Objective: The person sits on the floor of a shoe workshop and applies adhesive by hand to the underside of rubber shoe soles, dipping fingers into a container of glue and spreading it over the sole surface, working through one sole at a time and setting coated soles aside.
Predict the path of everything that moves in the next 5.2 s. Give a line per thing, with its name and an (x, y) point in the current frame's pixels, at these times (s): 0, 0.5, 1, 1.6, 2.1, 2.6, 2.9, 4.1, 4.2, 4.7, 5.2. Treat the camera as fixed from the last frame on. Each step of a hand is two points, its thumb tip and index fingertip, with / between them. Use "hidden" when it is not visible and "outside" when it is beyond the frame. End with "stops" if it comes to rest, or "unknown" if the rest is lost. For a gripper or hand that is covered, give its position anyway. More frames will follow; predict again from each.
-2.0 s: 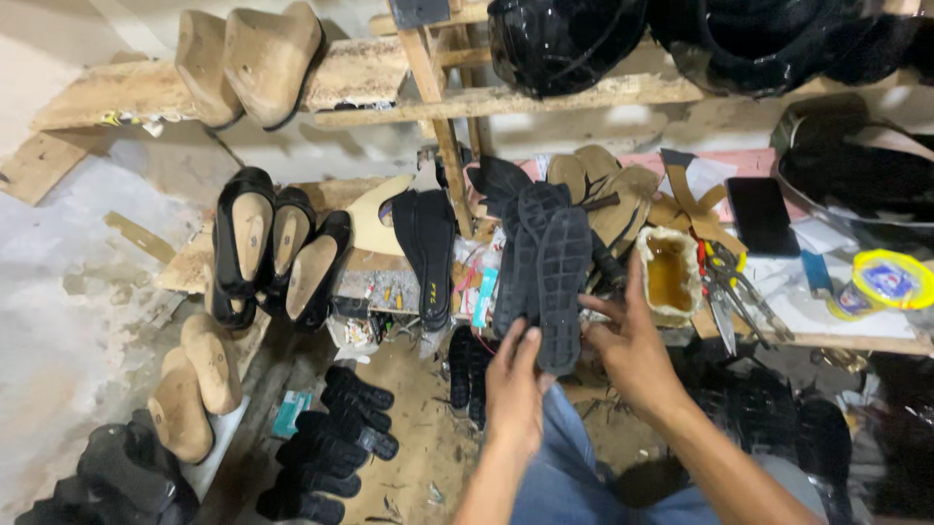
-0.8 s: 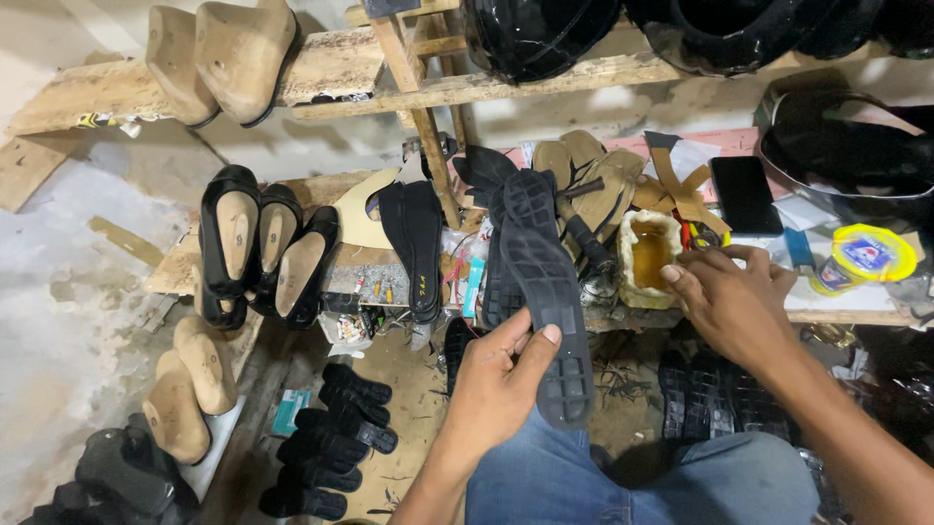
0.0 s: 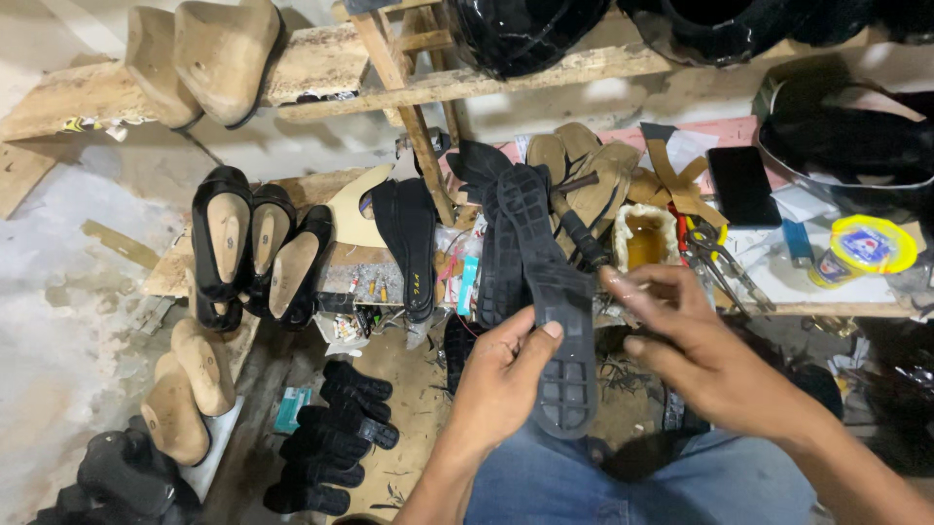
black rubber shoe sole: (563, 343) (565, 330) (567, 336) (498, 296) (546, 311) (548, 350) (546, 365) (570, 398) (571, 400) (579, 414) (565, 403)
left hand: (560, 327)/(575, 331) (552, 322)/(578, 311) (553, 321)/(577, 307) (537, 316)/(483, 280) (526, 305)/(466, 248) (549, 348)/(531, 296) (547, 376)/(518, 307) (566, 415)/(546, 315) (566, 417)/(547, 315) (569, 444)/(562, 326) (559, 425)/(549, 317)
right hand: (634, 356)/(608, 286) (635, 360)/(578, 337) (633, 343)/(591, 320) (625, 379)/(588, 336) (610, 342)/(654, 256) (589, 344)/(604, 258) (617, 270)/(637, 225) (659, 335)/(611, 297) (660, 332)/(604, 308) (666, 319)/(619, 310) (652, 356)/(604, 355)

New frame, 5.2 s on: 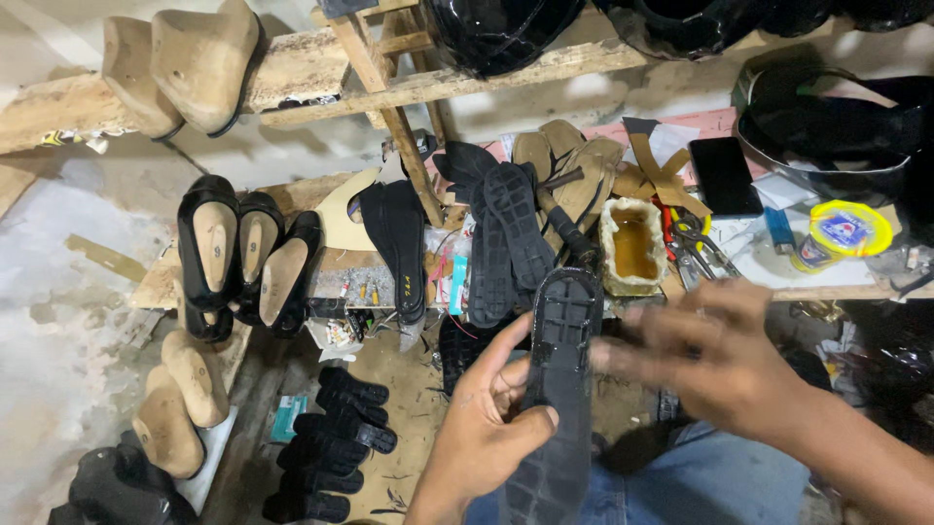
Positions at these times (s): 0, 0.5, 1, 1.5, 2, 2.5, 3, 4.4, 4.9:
black rubber shoe sole: (558, 397) (538, 359) (531, 349) (568, 349) (543, 325) (522, 311) (484, 295) (548, 340) (551, 297)
left hand: (553, 418)/(539, 312) (533, 365)/(514, 314) (539, 367)/(519, 310) (571, 361)/(572, 298) (547, 334)/(534, 277) (534, 322)/(497, 274) (529, 316)/(448, 278) (535, 291)/(529, 259) (552, 304)/(537, 267)
right hand: (641, 346)/(593, 347) (634, 304)/(598, 276) (639, 263)/(644, 252) (625, 297)/(577, 278) (620, 331)/(582, 325) (624, 344)/(573, 329) (620, 377)/(564, 357) (638, 324)/(580, 323) (595, 283)/(602, 224)

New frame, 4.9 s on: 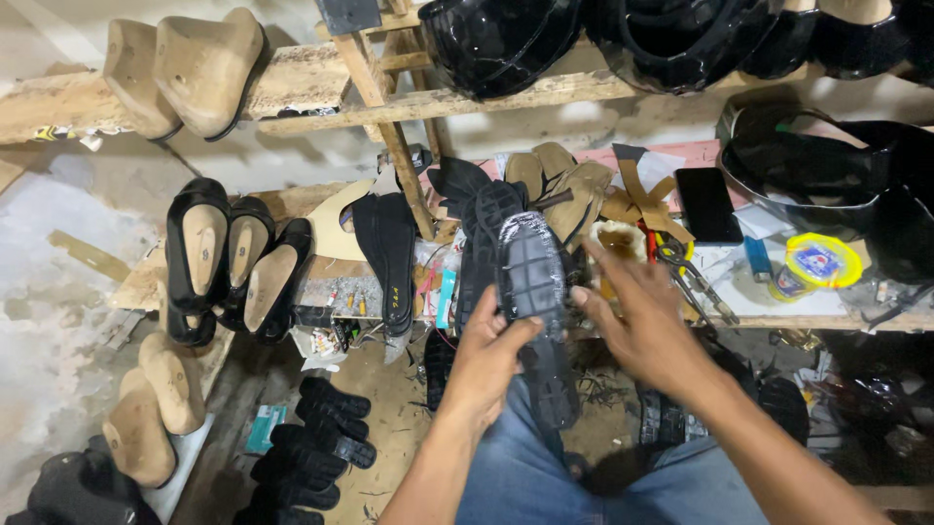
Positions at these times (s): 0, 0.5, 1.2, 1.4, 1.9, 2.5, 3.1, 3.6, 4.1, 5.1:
black rubber shoe sole: (537, 314) (551, 335) (535, 331) (538, 335) (549, 340) (560, 368) (526, 318) (523, 314) (525, 319) (393, 418)
left hand: (538, 321)/(525, 284) (551, 337)/(549, 284) (529, 334)/(515, 280) (539, 337)/(519, 275) (549, 353)/(539, 276) (505, 293)/(547, 284) (454, 294)/(514, 263) (457, 306)/(524, 270) (452, 309)/(512, 271) (319, 415)/(360, 383)
right hand: (581, 301)/(589, 244) (601, 316)/(583, 272) (623, 332)/(578, 306) (590, 303)/(613, 260) (609, 316)/(584, 291) (626, 344)/(547, 353) (587, 387)/(581, 287) (586, 402)/(584, 305) (604, 353)/(582, 286) (569, 343)/(534, 299)

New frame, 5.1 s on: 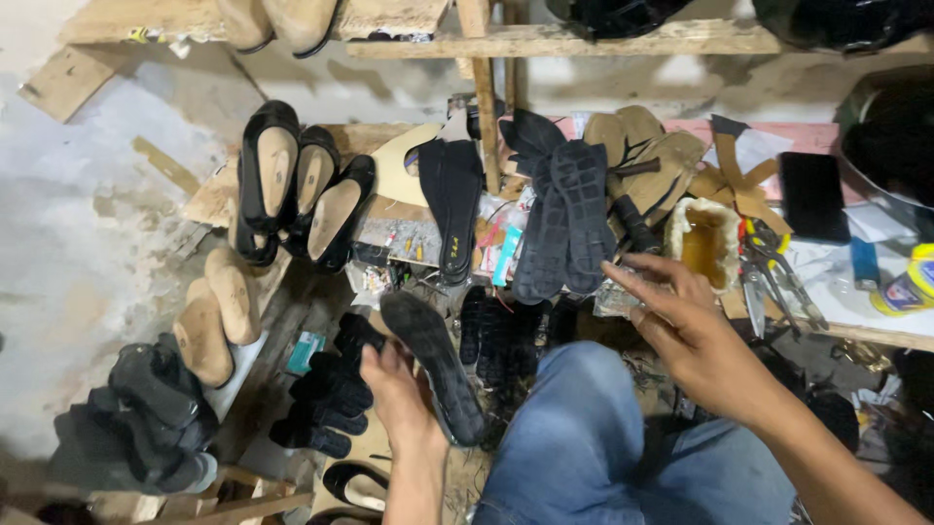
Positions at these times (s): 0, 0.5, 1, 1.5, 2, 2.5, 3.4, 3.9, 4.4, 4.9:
black rubber shoe sole: (435, 365) (487, 362) (490, 333) hidden hidden hidden hidden hidden hidden hidden
black rubber shoe sole: (582, 214) (582, 214) (582, 214) (573, 204) (572, 278) (607, 275) (623, 303) (596, 277) (570, 248) (608, 232)
left hand: (367, 349)/(407, 326) (477, 326)/(492, 341) (469, 307)/(460, 298) (603, 247)/(575, 213) (572, 299)/(575, 285) (594, 280)/(603, 289) (597, 270)/(602, 291) (567, 253)/(561, 247) (604, 275)/(549, 252) (563, 233)/(517, 190)
right hand: (634, 323)/(606, 271) (658, 356)/(636, 298) (643, 384)/(645, 303) (657, 353)/(668, 287) (680, 253)/(702, 238) (718, 291)/(728, 276) (680, 360)/(640, 310) (681, 350)/(633, 309) (691, 353)/(644, 297) (690, 300)/(702, 281)

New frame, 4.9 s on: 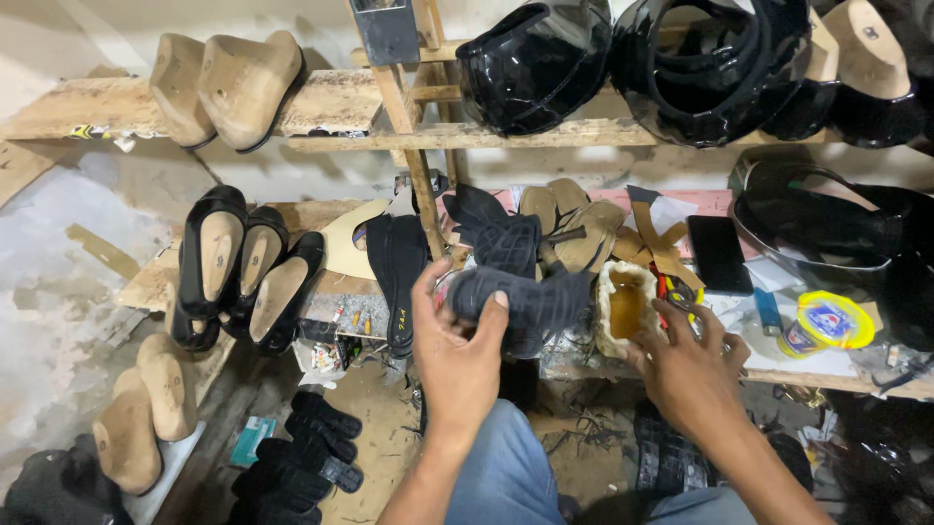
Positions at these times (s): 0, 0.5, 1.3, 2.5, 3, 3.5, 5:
black rubber shoe sole: (522, 303) (549, 387) (551, 419) (546, 404) (541, 376) (547, 370) (532, 341)
left hand: (498, 300)/(453, 262) (558, 352)/(564, 315) (554, 409)/(555, 375) (545, 401)/(550, 342) (544, 384)/(536, 345) (552, 385)/(553, 340) (539, 354)/(518, 307)
right hand: (628, 354)/(638, 335) (625, 357)/(571, 347) (596, 341)/(617, 324) (617, 398)/(570, 387) (596, 326)/(612, 288) (623, 370)/(570, 354) (622, 375)/(567, 353)

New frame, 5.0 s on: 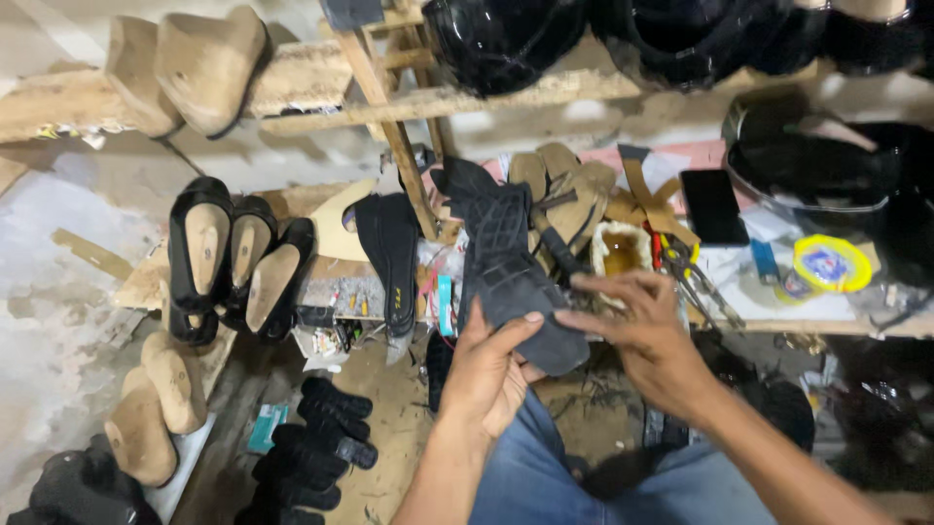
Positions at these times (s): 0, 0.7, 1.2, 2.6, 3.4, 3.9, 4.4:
black rubber shoe sole: (527, 309) (496, 302) (500, 261) (525, 355) (531, 358) (529, 365) (541, 366)
left hand: (535, 322)/(512, 277) (514, 306)/(462, 281) (516, 306)/(469, 250) (531, 341)/(525, 299) (536, 350)/(531, 305) (536, 353)/(502, 287) (540, 361)/(509, 292)
right hand: (620, 335)/(563, 319) (616, 344)/(562, 332) (625, 311)/(629, 274) (608, 350)/(552, 346) (629, 342)/(563, 331) (599, 299)/(609, 265) (593, 284)/(620, 282)

